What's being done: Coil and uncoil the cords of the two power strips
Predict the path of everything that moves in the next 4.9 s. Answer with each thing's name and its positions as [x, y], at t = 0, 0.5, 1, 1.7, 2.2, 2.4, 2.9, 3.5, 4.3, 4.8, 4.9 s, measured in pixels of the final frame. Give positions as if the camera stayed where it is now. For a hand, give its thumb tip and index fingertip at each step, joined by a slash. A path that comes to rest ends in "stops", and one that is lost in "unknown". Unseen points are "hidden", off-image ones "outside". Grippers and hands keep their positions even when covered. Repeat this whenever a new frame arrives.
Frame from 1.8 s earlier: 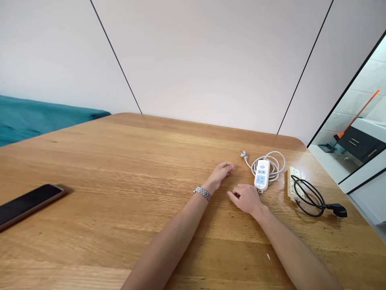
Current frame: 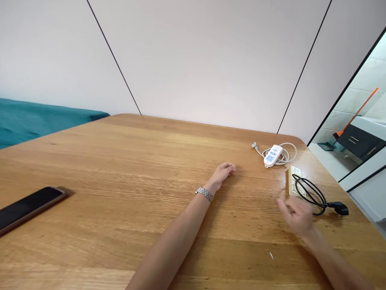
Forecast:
white power strip with grey-white cord: [273, 155] [273, 155] [273, 155] [272, 171] [280, 179] stops
cream power strip with black cord: [296, 183] [296, 183] [284, 194] [263, 214] [247, 197] [228, 180] [227, 181] [227, 180] [226, 181] [222, 177] [222, 177]
left hand: [237, 166]/[235, 168] [237, 166]/[235, 168] [244, 175]/[242, 170] [263, 174]/[259, 171] [238, 184]/[240, 177] [230, 188]/[230, 172] [231, 191]/[224, 166] [231, 192]/[226, 169] [227, 185]/[231, 181] [266, 186]/[259, 154] [272, 176]/[266, 169]
right hand: [281, 200]/[288, 216] [311, 190]/[319, 185] [292, 198]/[286, 186] [271, 224]/[264, 202] [251, 205]/[251, 190] [237, 181]/[238, 171] [256, 184]/[253, 179] [250, 177]/[247, 168] [268, 156]/[275, 151] [257, 172]/[264, 158] [264, 171]/[270, 154]

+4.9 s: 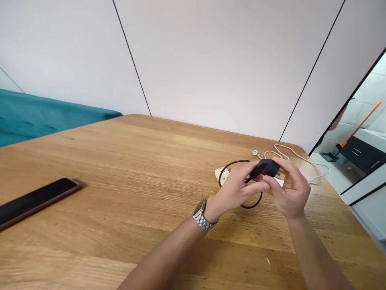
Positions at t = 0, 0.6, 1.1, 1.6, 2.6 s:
cream power strip with black cord: [226, 180] [230, 188] [228, 189] [227, 187] [232, 188]
left hand: [272, 181]/[267, 175] [197, 128]/[202, 158] [229, 139]/[225, 161] [235, 142]/[231, 162] [242, 144]/[240, 157]
right hand: [265, 176]/[271, 160] [232, 186]/[234, 170] [245, 180]/[244, 178] [288, 175]/[292, 173] [268, 133]/[262, 131]

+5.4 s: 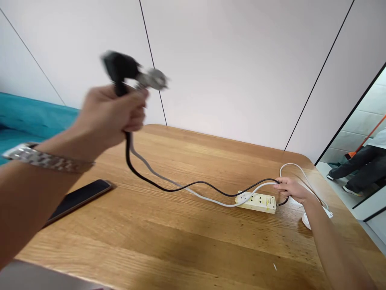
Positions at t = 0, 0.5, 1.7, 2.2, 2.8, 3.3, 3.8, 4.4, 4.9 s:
white power strip with grey-white cord: [314, 217] [319, 217] [320, 217] [324, 218] [316, 208] [315, 209] [315, 210] [317, 212] [316, 217]
cream power strip with black cord: [256, 201] [275, 201] [227, 177] [230, 183] [235, 182] [243, 196] [240, 197] [243, 201] [230, 202]
left hand: [159, 106]/[147, 111] [251, 204]/[254, 201] [215, 184]/[217, 189] [258, 172]/[237, 183] [249, 154]/[254, 161] [229, 190]/[245, 175] [236, 199]/[239, 172] [246, 170]/[246, 174] [216, 179]/[216, 186]
right hand: [272, 185]/[275, 188] [259, 208]/[246, 186] unknown

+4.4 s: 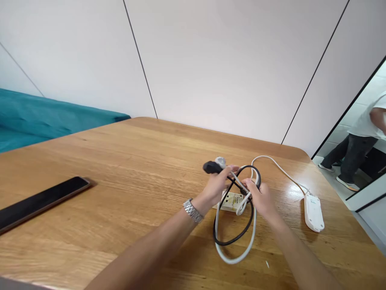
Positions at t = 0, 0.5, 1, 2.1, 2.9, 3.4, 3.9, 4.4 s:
white power strip with grey-white cord: [314, 212] [312, 214] [259, 211] [224, 184] [171, 142] stops
cream power strip with black cord: hidden [219, 200] [227, 200] [196, 174] [148, 151] stops
left hand: [238, 166]/[239, 170] [208, 175]/[208, 182] [224, 173]/[221, 184] [221, 190]/[227, 179] [244, 223]/[246, 203] stops
right hand: [246, 178]/[240, 185] [297, 199]/[303, 193] [251, 206]/[255, 195] [262, 204]/[262, 196] [249, 211]/[260, 225] stops

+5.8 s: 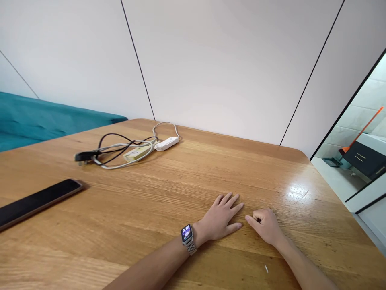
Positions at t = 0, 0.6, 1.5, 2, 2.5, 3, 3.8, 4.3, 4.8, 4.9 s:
white power strip with grey-white cord: [167, 143] [167, 143] [167, 143] [167, 143] [167, 143] [224, 144] [245, 144] stops
cream power strip with black cord: [138, 152] [138, 152] [138, 152] [138, 152] [159, 143] [223, 174] [269, 197] [270, 202] stops
right hand: [247, 216]/[260, 226] [247, 215]/[260, 225] [247, 215]/[260, 225] [247, 215]/[260, 225] [246, 215]/[259, 226] [247, 213]/[259, 225] [242, 216]/[246, 208] [215, 235]/[220, 220] [235, 211]/[234, 200] [236, 211]/[231, 200]

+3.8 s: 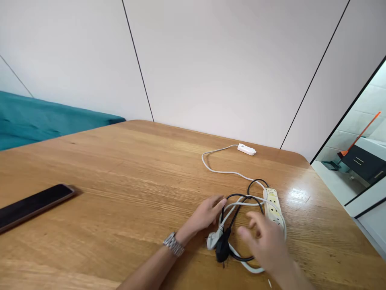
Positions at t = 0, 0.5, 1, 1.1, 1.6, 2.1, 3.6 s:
cream power strip with black cord: [273, 206] [273, 212] [274, 211] [274, 210] [272, 214] [272, 216] [273, 211]
left hand: [228, 200]/[226, 207] [236, 205]/[228, 211] [237, 210]/[232, 217] [240, 221]/[236, 226] [240, 233]/[242, 229] [237, 221]/[237, 226] [217, 187]/[216, 187]
right hand: [243, 225]/[246, 216] [215, 246]/[219, 229] [235, 218]/[233, 206] [236, 219]/[231, 207] [248, 200]/[235, 190] [246, 199]/[242, 193] [294, 225]/[296, 225]

